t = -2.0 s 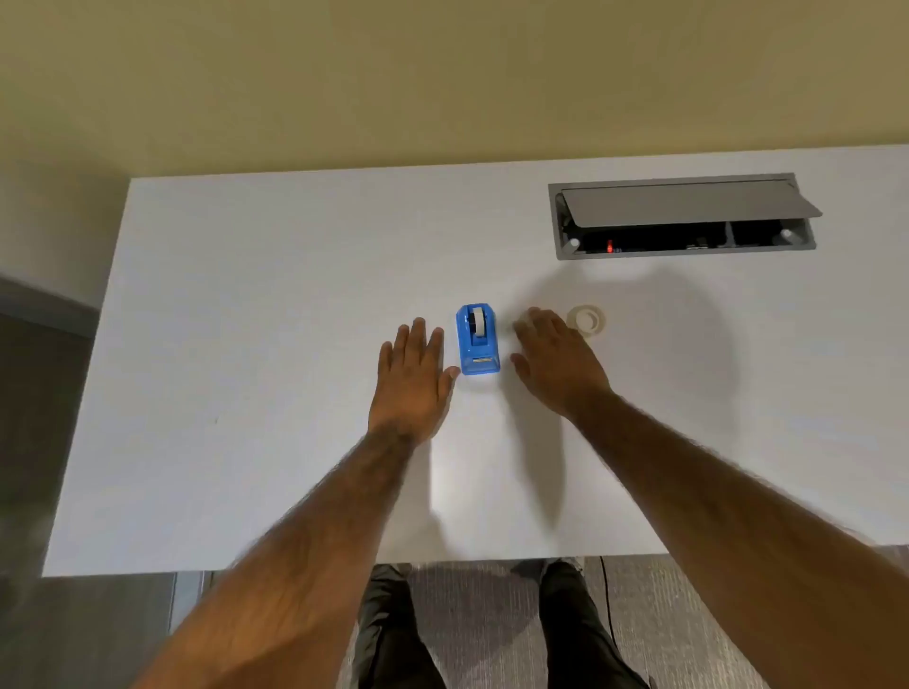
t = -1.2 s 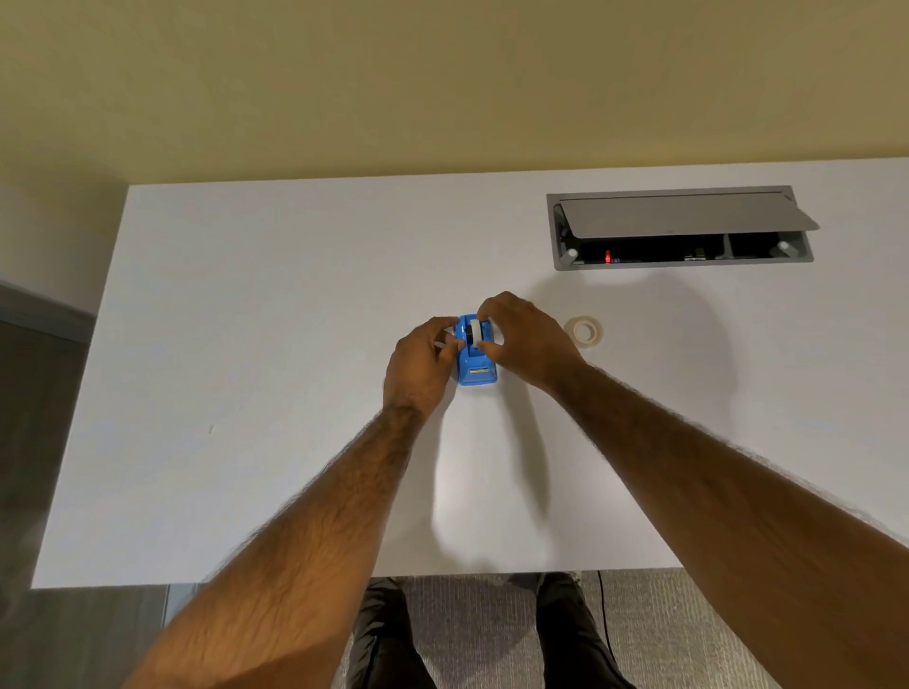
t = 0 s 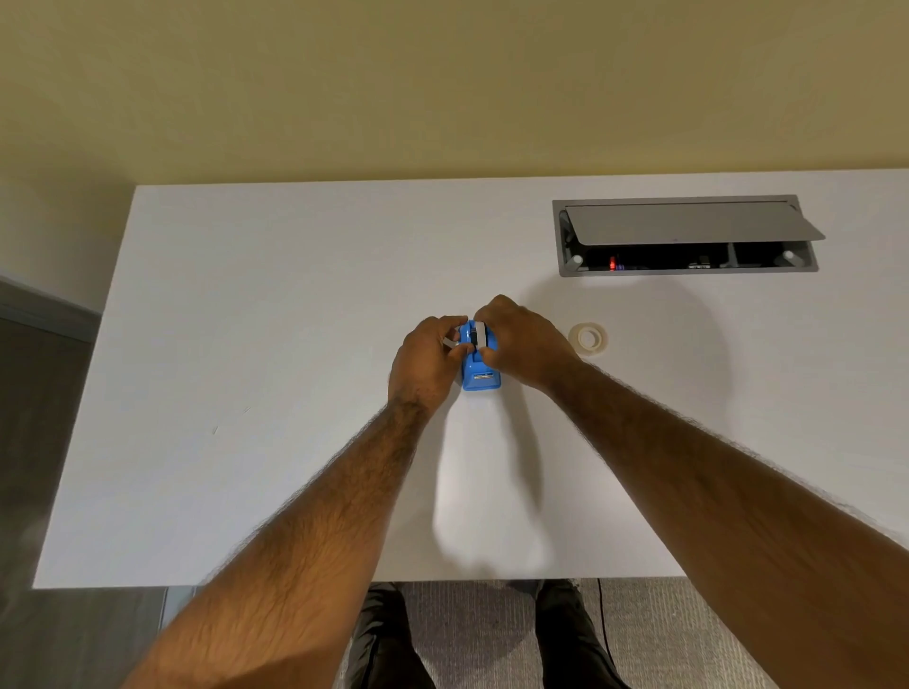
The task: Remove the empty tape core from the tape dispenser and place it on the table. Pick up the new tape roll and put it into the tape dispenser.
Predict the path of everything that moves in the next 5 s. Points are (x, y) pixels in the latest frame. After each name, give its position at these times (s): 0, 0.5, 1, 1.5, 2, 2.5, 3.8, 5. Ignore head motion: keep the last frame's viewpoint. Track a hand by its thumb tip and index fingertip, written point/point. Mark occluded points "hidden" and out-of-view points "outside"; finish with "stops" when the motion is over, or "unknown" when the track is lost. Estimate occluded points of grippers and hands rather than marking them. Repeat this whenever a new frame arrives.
empty white tape core: (480, 334) (481, 317) (480, 304) (476, 308) (478, 298) (473, 294) (475, 262) (480, 265)
black dispenser spindle: (474, 335) (474, 319) (472, 304) (483, 303) (487, 298) (485, 296) (500, 315) (480, 307)
left hand: (466, 340)/(465, 324) (463, 323)/(467, 310) (461, 313)/(462, 296) (458, 313)/(465, 302) (476, 301)/(474, 295) (470, 302)/(477, 297) (482, 277)/(472, 250) (475, 319)/(479, 299)
right hand: (482, 349)/(480, 328) (481, 334)/(478, 302) (496, 301)/(485, 292) (494, 308)/(490, 294) (492, 302)/(490, 287) (492, 302)/(491, 282) (506, 322)/(505, 308) (490, 316)/(487, 299)

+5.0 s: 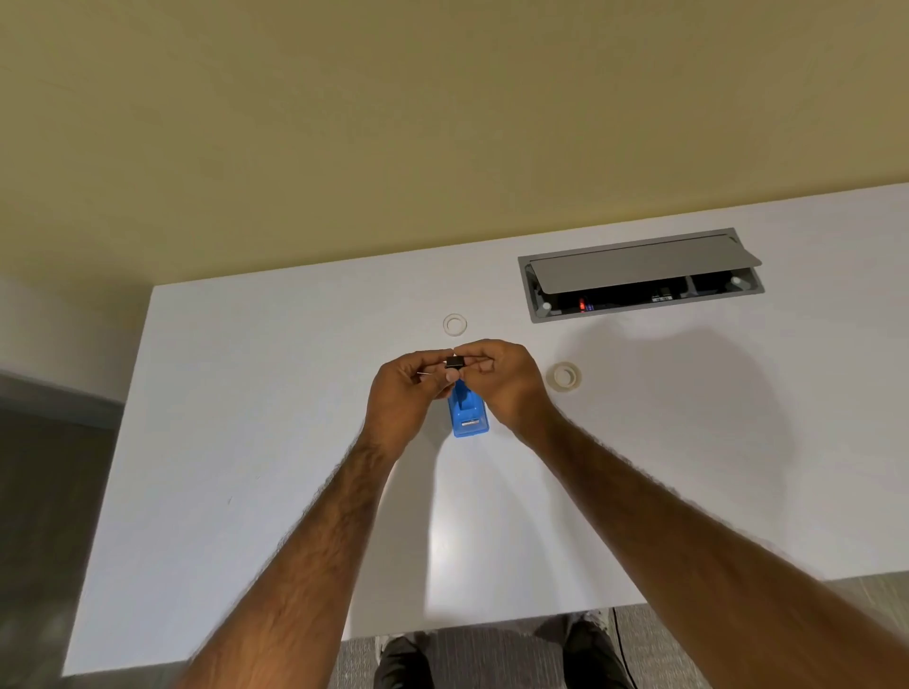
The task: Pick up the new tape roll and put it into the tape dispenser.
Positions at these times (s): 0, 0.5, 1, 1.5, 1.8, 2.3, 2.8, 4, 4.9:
black dispenser spindle: (454, 362) (443, 373) (437, 377) (440, 367) (446, 351) (448, 352) (455, 356) (473, 373) hidden
roll of clear tape: (564, 376) (547, 372) (525, 367) (502, 362) (463, 352) (462, 353) (461, 357) (471, 375) (461, 386)
left hand: (451, 373)/(453, 355) (441, 380)/(441, 366) (434, 386)/(435, 371) (436, 377)/(436, 362) (444, 362)/(447, 346) (446, 364)/(446, 349) (446, 372)/(447, 358) (441, 393)/(441, 378) (446, 400)/(445, 388)
right hand: (465, 369)/(461, 354) (569, 382)/(553, 358) (565, 390)/(559, 372) (498, 376)/(495, 343) (467, 369)/(461, 331) (464, 368)/(461, 331) (462, 372)/(461, 336) (473, 389)/(468, 369) (459, 399)/(461, 375)

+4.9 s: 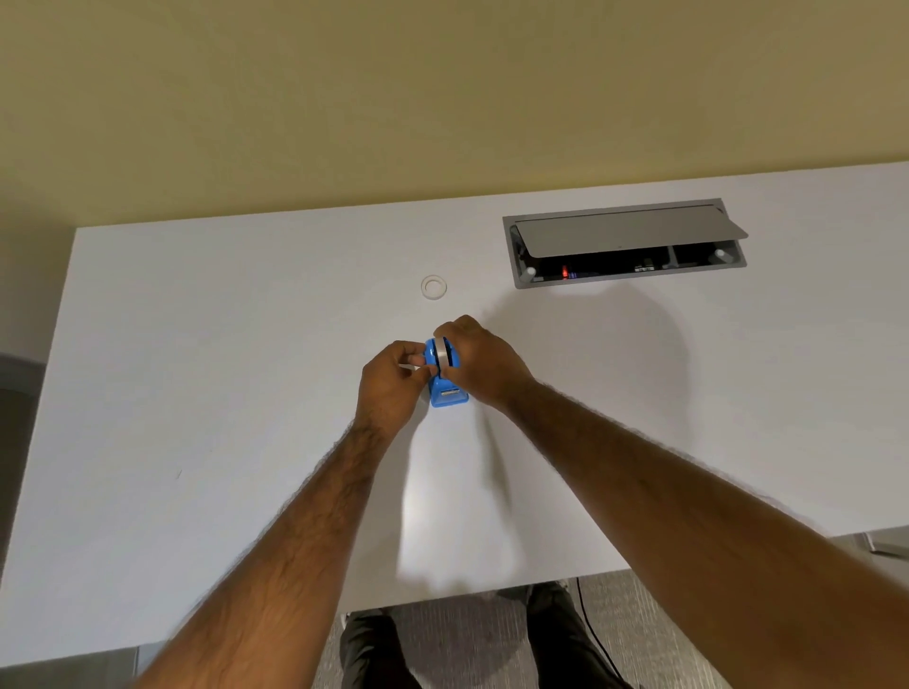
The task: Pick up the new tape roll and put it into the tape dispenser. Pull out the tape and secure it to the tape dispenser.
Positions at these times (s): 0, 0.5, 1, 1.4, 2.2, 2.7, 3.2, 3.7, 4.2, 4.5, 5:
left hand: (425, 367)/(425, 355) (433, 366)/(425, 352) (442, 358)/(429, 337) (445, 363)/(433, 337) (448, 366)/(439, 337) stops
right hand: (440, 366)/(441, 341) (448, 370)/(442, 335) (456, 347)/(446, 335) (444, 340)/(442, 336) (445, 335)/(449, 341) (445, 340)/(452, 340) (446, 335)/(454, 341) (447, 330)/(454, 338) (446, 340)/(455, 344) (442, 333)/(451, 338) (441, 356)/(451, 346)

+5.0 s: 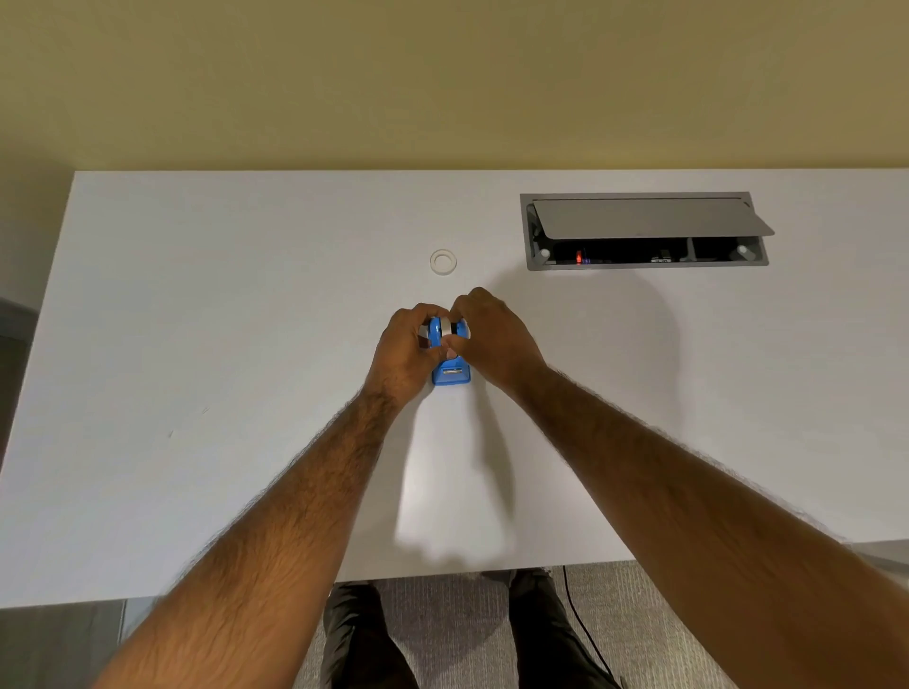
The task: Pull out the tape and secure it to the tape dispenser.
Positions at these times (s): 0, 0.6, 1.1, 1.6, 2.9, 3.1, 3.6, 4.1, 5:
right hand: (447, 333)/(458, 324) (449, 330)/(458, 328) (443, 323)/(451, 322) (445, 316)/(452, 319) (447, 317)/(454, 319) (449, 318)/(455, 319) (452, 314)/(453, 318) (450, 310)/(457, 316) (448, 308)/(458, 317)

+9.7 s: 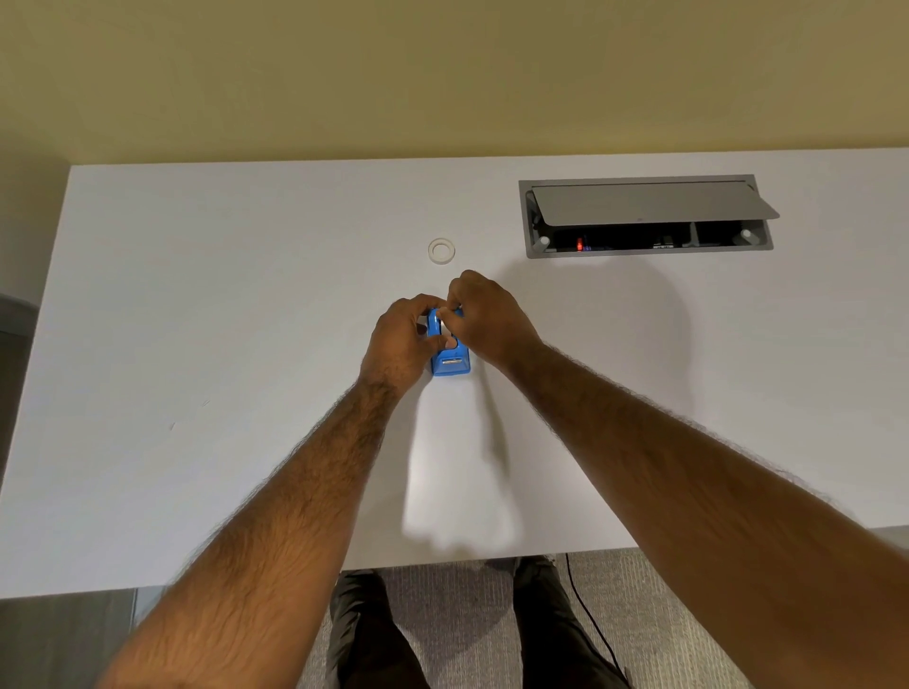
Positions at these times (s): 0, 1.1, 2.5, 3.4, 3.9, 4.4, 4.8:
left hand: (452, 342)/(447, 314) (452, 343)/(442, 314) (450, 344)/(442, 310) (444, 341)/(435, 300) (448, 334)/(443, 304) stops

